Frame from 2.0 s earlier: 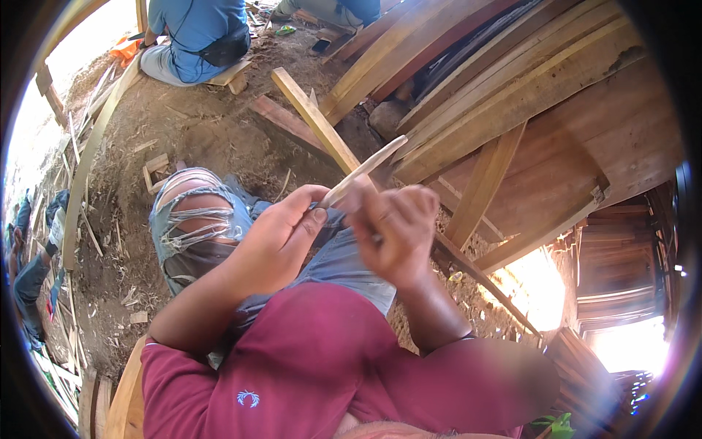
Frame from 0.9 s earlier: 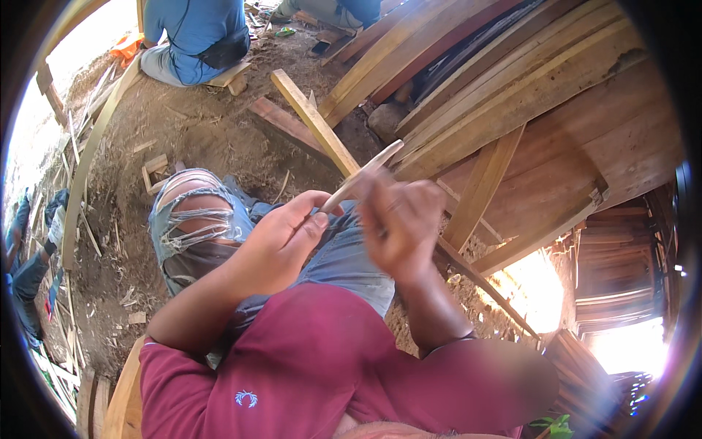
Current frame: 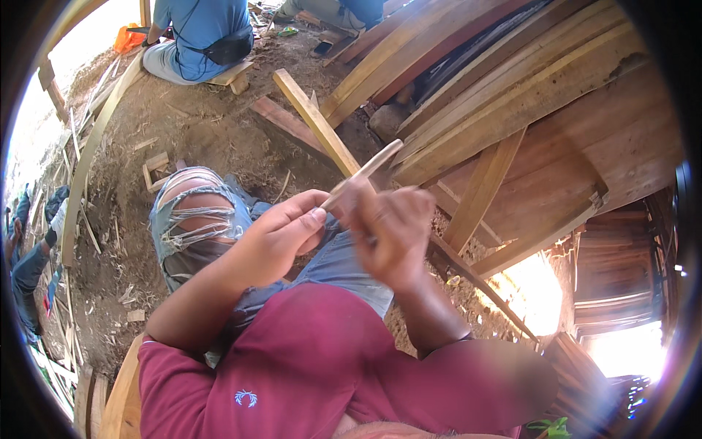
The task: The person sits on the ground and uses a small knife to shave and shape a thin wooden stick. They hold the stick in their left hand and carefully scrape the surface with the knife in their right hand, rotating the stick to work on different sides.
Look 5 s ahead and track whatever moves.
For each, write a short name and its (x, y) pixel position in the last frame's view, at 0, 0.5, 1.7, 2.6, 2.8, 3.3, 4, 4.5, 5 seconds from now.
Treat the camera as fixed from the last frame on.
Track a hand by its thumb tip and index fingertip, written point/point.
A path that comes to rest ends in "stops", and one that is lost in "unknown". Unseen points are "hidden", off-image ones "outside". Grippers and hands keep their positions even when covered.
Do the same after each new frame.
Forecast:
thin wooden stick: (360, 176) (360, 178) (359, 181) (362, 177) (362, 175) (357, 174) (360, 173) (363, 172) (355, 162)
small curved knife: (367, 225) (414, 189) (402, 194) (375, 219) (420, 183) (389, 203) (390, 205) (447, 169) (405, 210)
left hand: (324, 210)/(342, 212) (324, 208)/(341, 214) (324, 218)/(334, 207) (327, 214)/(342, 218) (326, 209)/(341, 217) (323, 214)/(332, 206) (321, 213)/(328, 199) (322, 215)/(327, 202) (321, 203)/(334, 203)
right hand: (366, 196)/(372, 165) (377, 183)/(389, 151) (369, 185)/(380, 158) (363, 195)/(373, 163) (387, 178)/(400, 147) (373, 188)/(381, 159) (378, 180)/(390, 155) (422, 154)/(437, 130) (394, 203)/(400, 185)

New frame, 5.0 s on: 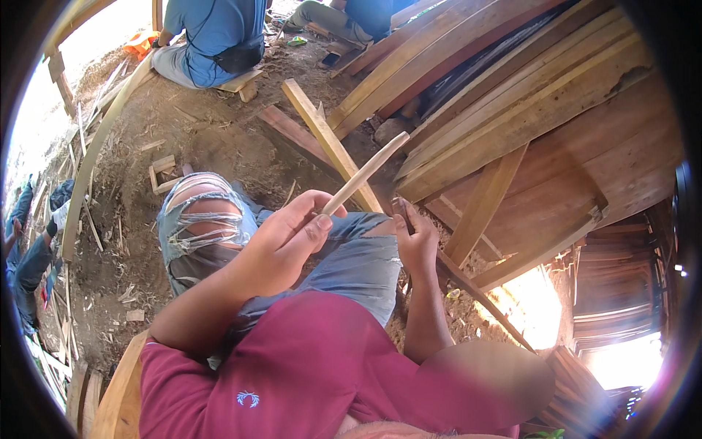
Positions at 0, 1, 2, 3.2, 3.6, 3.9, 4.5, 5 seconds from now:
thin wooden stick: (363, 176) (365, 179) (365, 184) (346, 162) (370, 193) (365, 186) (356, 179) (366, 184)
small curved knife: (408, 223) (425, 212) (383, 224) (429, 219) (370, 232) (364, 234) (389, 209) (365, 233)
left hand: (330, 214)/(342, 214) (332, 224)/(346, 205) (328, 228)/(342, 204) (316, 205)/(338, 196) (336, 228)/(351, 213) (328, 225)/(343, 210) (324, 223)/(335, 203) (324, 227)/(335, 204)
right hand: (398, 216)/(404, 199) (386, 208)/(405, 172) (367, 209)/(374, 180) (447, 178)/(412, 157) (366, 214)/(376, 177) (359, 211)/(362, 180) (368, 197)/(375, 166) (357, 213)/(363, 179)

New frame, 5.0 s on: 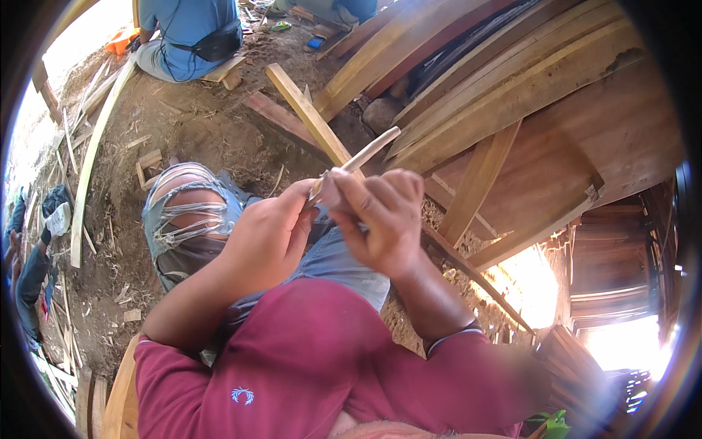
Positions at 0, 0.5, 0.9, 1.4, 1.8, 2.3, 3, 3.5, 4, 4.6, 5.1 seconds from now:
thin wooden stick: (352, 165) (352, 164) (346, 165) (346, 160) (348, 164) (211, 214) (223, 206) (227, 196) stops
small curved knife: (353, 216) (357, 211) (402, 174) (359, 206) (416, 159) (298, 214) (254, 212) (241, 241) (251, 224) (250, 231) (262, 208)
left hand: (310, 211)/(320, 187) (306, 213)/(319, 186) (310, 212)/(317, 182) (309, 210)/(321, 186) (304, 207)/(315, 184) (190, 251)/(188, 233) (209, 238)/(203, 225) (211, 237)/(205, 219) stops
right hand: (344, 196)/(348, 159) (358, 186)/(363, 150) (363, 164)/(374, 133) (346, 184)/(352, 154) (392, 149)/(408, 118) (281, 214)/(280, 176) (241, 213)/(236, 179) (228, 228)/(222, 199) (240, 203)/(237, 178) stops

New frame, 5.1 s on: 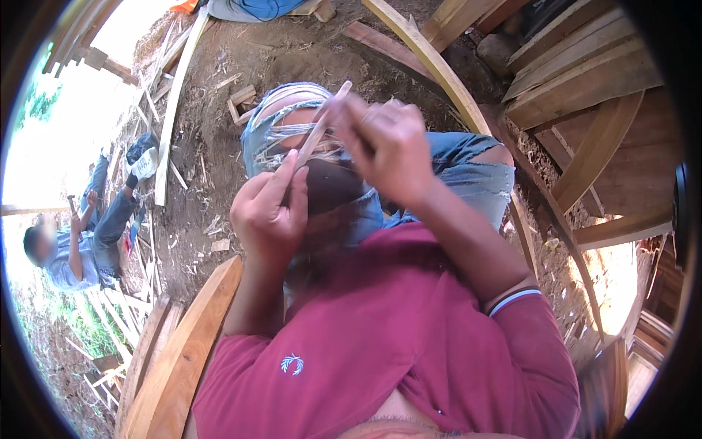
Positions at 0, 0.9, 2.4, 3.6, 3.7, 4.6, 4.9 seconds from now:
small curved knife: (364, 140) (358, 130) (379, 113) (381, 111) (334, 177) (349, 155) (355, 139)
left hand: (299, 171)/(295, 148) (295, 170)/(290, 150) (303, 175)/(296, 171) (302, 174)/(292, 167) stops
right hand: (334, 137)/(331, 111) (340, 121)/(343, 89) (346, 120)/(344, 92) (351, 116)/(353, 87) (329, 150)/(324, 119) (334, 137)/(332, 109) (331, 139)/(329, 106)

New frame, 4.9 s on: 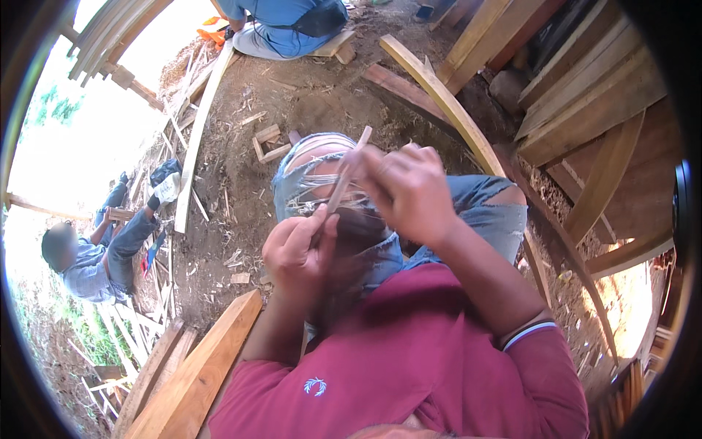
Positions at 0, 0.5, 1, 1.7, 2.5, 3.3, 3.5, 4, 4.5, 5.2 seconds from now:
small curved knife: (381, 189) (371, 209) (358, 222) (403, 154) (386, 177) (387, 162) (374, 194) (466, 136) (482, 184) (377, 195)
right hand: (359, 188)/(358, 158) (354, 196)/(351, 169) (351, 199)/(346, 175) (374, 156)/(375, 138) (365, 168)/(365, 149) (359, 171)/(361, 143) (359, 183)/(356, 155) (459, 107)/(437, 107) (491, 133)/(445, 122) (364, 196)/(356, 157)

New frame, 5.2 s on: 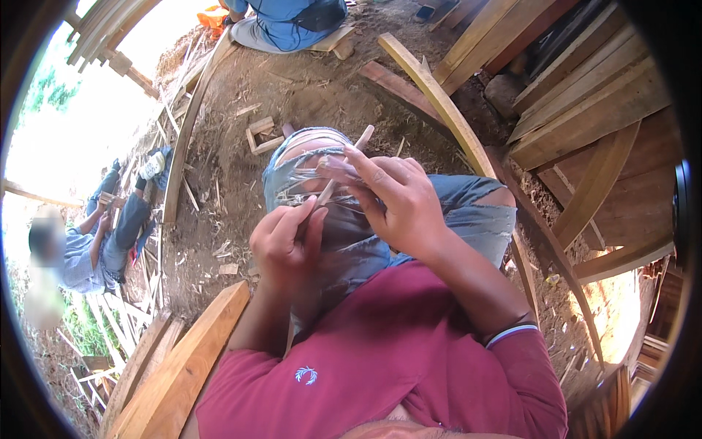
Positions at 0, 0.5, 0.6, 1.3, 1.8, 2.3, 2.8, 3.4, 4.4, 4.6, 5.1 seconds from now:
small curved knife: (367, 189) (370, 175) (382, 162) (379, 165) (341, 216) (380, 165) (408, 153) (377, 174) (353, 195) (380, 163) (358, 188)
right hand: (355, 189)/(348, 150) (367, 178)/(351, 149) (374, 169)/(360, 138) (374, 174)/(357, 144) (361, 198)/(338, 175) (372, 171)/(355, 144) (392, 154)/(388, 123) (375, 176)/(356, 145) (356, 189)/(342, 162) (365, 177)/(352, 149) (369, 185)/(351, 157)

